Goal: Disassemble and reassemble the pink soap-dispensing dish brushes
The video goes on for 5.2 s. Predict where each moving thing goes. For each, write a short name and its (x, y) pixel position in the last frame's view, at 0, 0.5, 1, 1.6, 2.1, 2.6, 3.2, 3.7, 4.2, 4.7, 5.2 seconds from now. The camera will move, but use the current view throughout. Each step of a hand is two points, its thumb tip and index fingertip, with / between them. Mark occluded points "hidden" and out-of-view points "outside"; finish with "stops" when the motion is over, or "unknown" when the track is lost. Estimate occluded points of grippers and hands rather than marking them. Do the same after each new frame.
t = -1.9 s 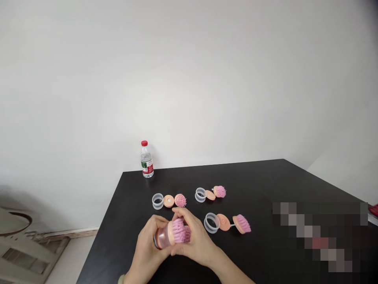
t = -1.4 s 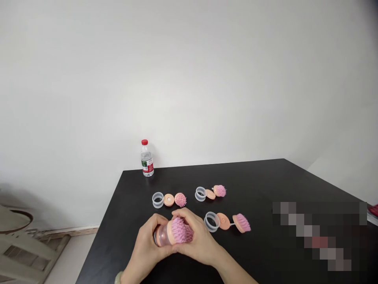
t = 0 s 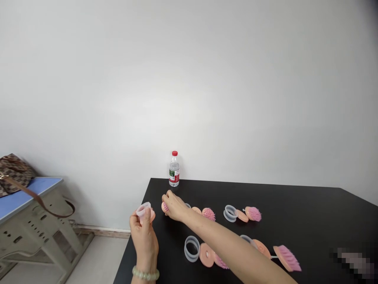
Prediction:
clear plastic soap chamber: (144, 211) (147, 209) (181, 218) (194, 231) (192, 232) (191, 231) (156, 207) (146, 210) (142, 208) (147, 207) (147, 206)
round peach cap: (151, 215) (154, 215) (186, 224) (202, 237) (201, 238) (200, 236) (207, 233) (180, 224) (164, 216) (155, 212) (156, 210)
left hand: (147, 206)/(145, 209) (150, 205)/(148, 204) (179, 217)/(178, 204) (202, 238)/(194, 223) (199, 233)/(191, 228) (197, 233)/(190, 225) (161, 207)/(153, 201) (145, 212)/(147, 201) (141, 212)/(140, 200) (141, 216)/(144, 199) (143, 208)/(142, 193)
right hand: (167, 215)/(163, 204) (166, 222)/(159, 199) (186, 232)/(184, 217) (192, 250)/(196, 229) (191, 253)/(196, 224) (192, 256)/(199, 223) (205, 242)/(204, 220) (177, 236)/(174, 213) (148, 219)/(151, 210) (153, 223)/(156, 208) (190, 246)/(184, 233)

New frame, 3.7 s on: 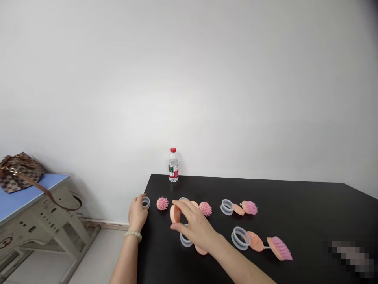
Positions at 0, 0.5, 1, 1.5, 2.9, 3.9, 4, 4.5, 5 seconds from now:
round peach cap: (175, 215) (162, 209) (154, 205) stops
clear plastic soap chamber: (227, 207) (227, 207) (227, 207) (227, 207) (227, 207) (221, 206) (220, 204) (216, 225) (219, 230)
round peach cap: (238, 209) (238, 209) (238, 209) (238, 209) (235, 205) (222, 202) (224, 201) (229, 224) (231, 228)
left hand: (145, 205)/(146, 195) (141, 205)/(140, 194) (141, 208)/(143, 193) (142, 201)/(142, 187) unknown
right hand: (172, 225)/(170, 204) (147, 211)/(150, 203) (152, 215)/(155, 201) (184, 234)/(179, 222) (241, 213)/(233, 209) (227, 206)/(219, 200) (227, 207)/(219, 198) (220, 235)/(218, 211) (227, 238)/(220, 215)

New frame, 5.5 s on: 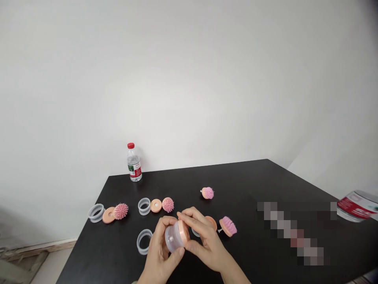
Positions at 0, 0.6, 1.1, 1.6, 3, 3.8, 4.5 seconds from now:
clear plastic soap chamber: (172, 237) (171, 241) (172, 240) (172, 236) (181, 247) (178, 240) (166, 229)
round peach cap: (184, 233) (182, 238) (182, 236) (182, 231) (190, 245) (185, 229) (177, 230)
left hand: (183, 246)/(178, 225) (181, 250)/(178, 229) (184, 250)/(178, 231) (185, 246)/(174, 226) (180, 247)/(189, 241) (184, 242)/(183, 230) (173, 239)/(168, 215)
right hand: (188, 249)/(176, 215) (186, 258)/(179, 227) (187, 263)/(178, 222) (184, 253)/(178, 216) (180, 222)/(184, 238) (178, 233)/(185, 236) (202, 198)/(202, 189)

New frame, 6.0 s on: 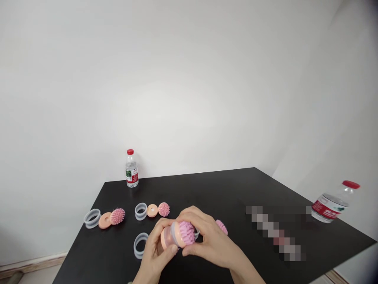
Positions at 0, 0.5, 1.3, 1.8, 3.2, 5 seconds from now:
pink bristle brush head: (184, 234) (181, 233) (186, 235) (187, 234) (181, 227) (188, 170)
clear plastic soap chamber: (170, 235) (167, 234) (172, 242) (174, 242) (170, 236) hidden
left hand: (177, 244)/(176, 225) (172, 236)/(173, 224) (179, 239)/(178, 234) (182, 244)/(180, 234) (180, 238)/(172, 224) (175, 240)/(173, 222)
right hand: (181, 257)/(175, 227) (178, 248)/(170, 227) (180, 257)/(180, 232) (179, 257)/(180, 232) (176, 243)/(177, 220) (178, 180)/(178, 173)

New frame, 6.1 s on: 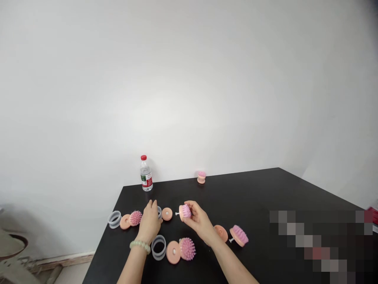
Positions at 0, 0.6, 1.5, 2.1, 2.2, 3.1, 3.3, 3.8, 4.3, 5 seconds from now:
pink bristle brush head: (185, 212) (188, 213) (183, 227) (183, 223) (183, 223) (181, 223) (181, 223) (172, 215) (167, 217) (159, 219)
clear plastic soap chamber: (158, 213) (169, 219) (170, 228) (172, 228) (172, 227) (170, 227) (170, 227) (163, 223) (165, 222) (168, 220)
round peach cap: (167, 214) (167, 214) (167, 214) (167, 214) (167, 214) (167, 214) (167, 214) (167, 215) (167, 216) (176, 220)
left hand: (158, 218)/(159, 203) (170, 223)/(170, 205) (176, 230)/(175, 221) (181, 232)/(174, 218) (181, 231)/(173, 218) (180, 233)/(172, 219) (179, 233)/(171, 219) (172, 224)/(162, 215) unknown
right hand: (183, 219)/(184, 206) (187, 218)/(188, 203) (183, 236)/(178, 218) (179, 235)/(181, 213) (179, 243)/(179, 207) (179, 234)/(181, 205) (180, 229)/(178, 212) (177, 230)/(177, 207) (169, 221)/(164, 221) (168, 231)/(172, 212)

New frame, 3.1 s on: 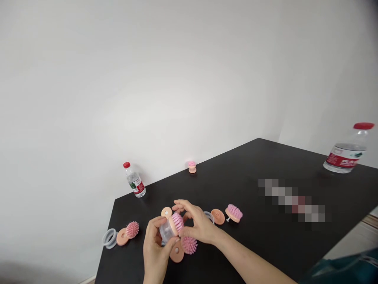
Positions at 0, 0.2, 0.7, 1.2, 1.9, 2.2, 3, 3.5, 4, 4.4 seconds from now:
pink bristle brush head: (176, 224) (176, 223) (166, 218) (161, 222) (153, 228) (153, 229) (154, 231) (154, 230) (154, 229) (158, 227)
clear plastic soap chamber: (166, 231) (167, 231) (158, 230) (160, 228) (163, 225) (163, 226) (162, 229) (163, 227) (164, 226) (167, 225)
round peach cap: (167, 212) (167, 212) (166, 214) (165, 217) (171, 221) (172, 223) (171, 228) (171, 224) stops
left hand: (176, 234)/(167, 222) (177, 234)/(166, 222) (167, 228)/(156, 221) unknown
right hand: (175, 236)/(172, 205) (176, 230)/(172, 213) (174, 232)/(170, 208) (167, 223)/(162, 224) (163, 237)/(165, 215) (165, 240)/(165, 214) (168, 237)/(164, 226) (165, 244)/(165, 214) (168, 237)/(167, 220) (171, 238)/(161, 213)

